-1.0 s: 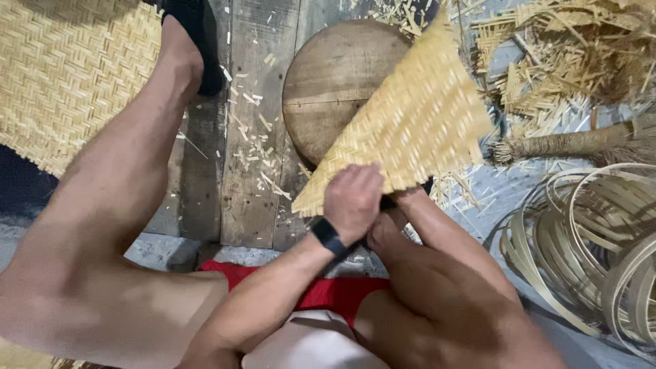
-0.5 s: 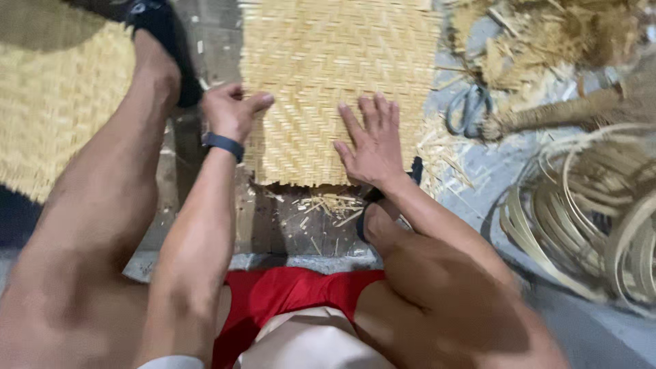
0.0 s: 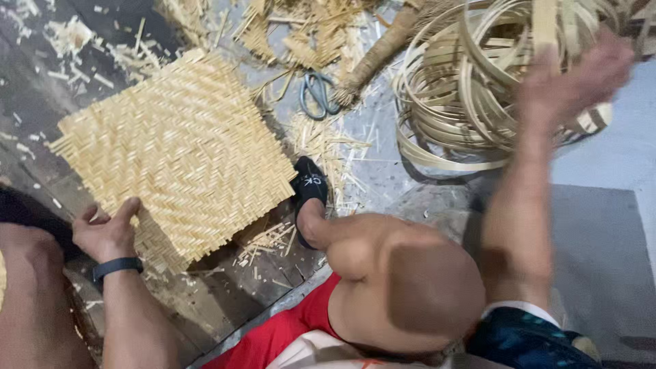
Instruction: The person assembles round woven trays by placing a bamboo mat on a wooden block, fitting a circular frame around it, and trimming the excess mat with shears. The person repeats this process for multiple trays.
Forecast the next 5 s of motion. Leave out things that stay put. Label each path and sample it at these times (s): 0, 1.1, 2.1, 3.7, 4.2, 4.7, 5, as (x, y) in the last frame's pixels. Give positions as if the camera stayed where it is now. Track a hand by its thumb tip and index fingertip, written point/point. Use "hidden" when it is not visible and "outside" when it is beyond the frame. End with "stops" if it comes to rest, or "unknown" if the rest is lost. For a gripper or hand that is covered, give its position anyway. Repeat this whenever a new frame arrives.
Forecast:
round bamboo hoop frame: (528, 36) (106, 79) (183, 145) hidden hidden hidden (187, 148)
left hand: (135, 201)/(96, 206) outside (118, 181)/(106, 181) unknown
right hand: (541, 62)/(598, 34) outside (250, 106)/(246, 97) (233, 196)/(202, 140) (226, 226)/(194, 189) (170, 123)/(155, 92) (166, 83)/(179, 93)

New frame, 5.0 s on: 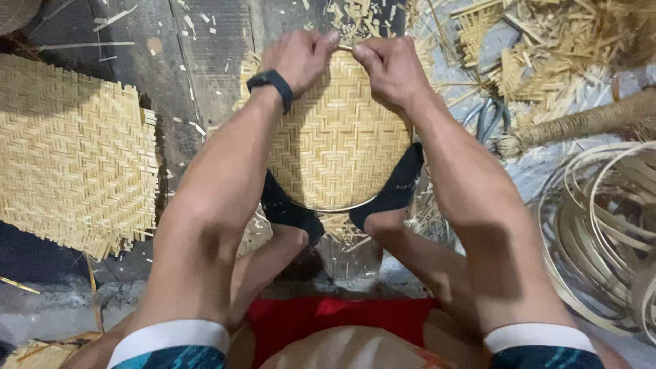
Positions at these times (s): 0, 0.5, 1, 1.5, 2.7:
left hand: (334, 35)/(322, 56) (338, 39)/(319, 59) (339, 36)/(323, 51) (250, 58)/(243, 45) (219, 84)/(221, 98)
right hand: (360, 47)/(362, 61) (402, 68)/(393, 93) (392, 55)/(397, 63) (267, 50)/(313, 71) (397, 133)/(414, 106)

